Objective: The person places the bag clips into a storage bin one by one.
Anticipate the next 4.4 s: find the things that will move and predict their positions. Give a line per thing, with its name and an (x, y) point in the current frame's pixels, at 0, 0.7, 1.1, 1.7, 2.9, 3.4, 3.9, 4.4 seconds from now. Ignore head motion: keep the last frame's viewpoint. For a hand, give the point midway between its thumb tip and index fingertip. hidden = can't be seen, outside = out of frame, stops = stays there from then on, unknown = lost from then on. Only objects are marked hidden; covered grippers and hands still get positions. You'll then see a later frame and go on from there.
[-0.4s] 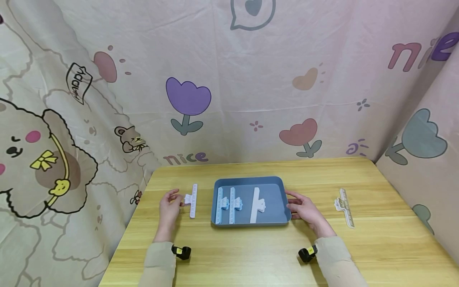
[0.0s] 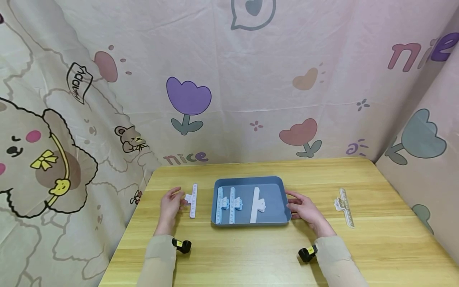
light purple bag clip: (193, 200) (193, 200) (194, 202) (194, 202) (197, 197) (206, 195) (223, 195) (239, 200)
left hand: (175, 191) (179, 194) (180, 200) (180, 201) (184, 195) (193, 192) (210, 192) (227, 198)

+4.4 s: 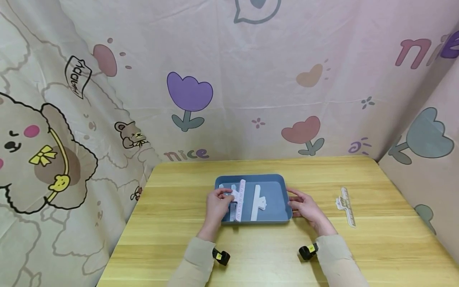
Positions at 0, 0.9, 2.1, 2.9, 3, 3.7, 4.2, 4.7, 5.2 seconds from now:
left hand: (228, 196) (234, 198) (231, 194) (235, 197) (234, 197) (221, 195) (210, 195) stops

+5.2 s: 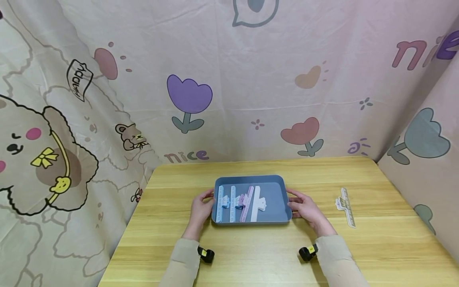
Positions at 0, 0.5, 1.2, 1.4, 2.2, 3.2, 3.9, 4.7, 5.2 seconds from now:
cream white bag clip: (346, 206) (346, 206) (346, 206) (346, 206) (346, 206) (345, 207) (339, 209) (328, 208) (321, 199)
right hand: (284, 198) (285, 198) (291, 195) (300, 193) (341, 192) (342, 199) (334, 200) (330, 199) (326, 196)

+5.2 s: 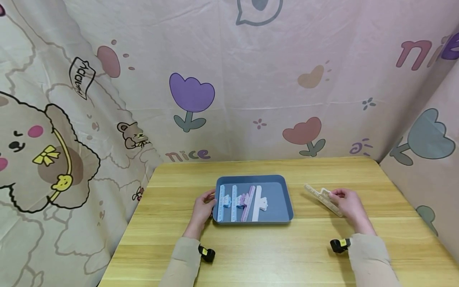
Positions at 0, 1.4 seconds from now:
cream white bag clip: (323, 199) (290, 190)
right hand: (328, 196) (296, 193)

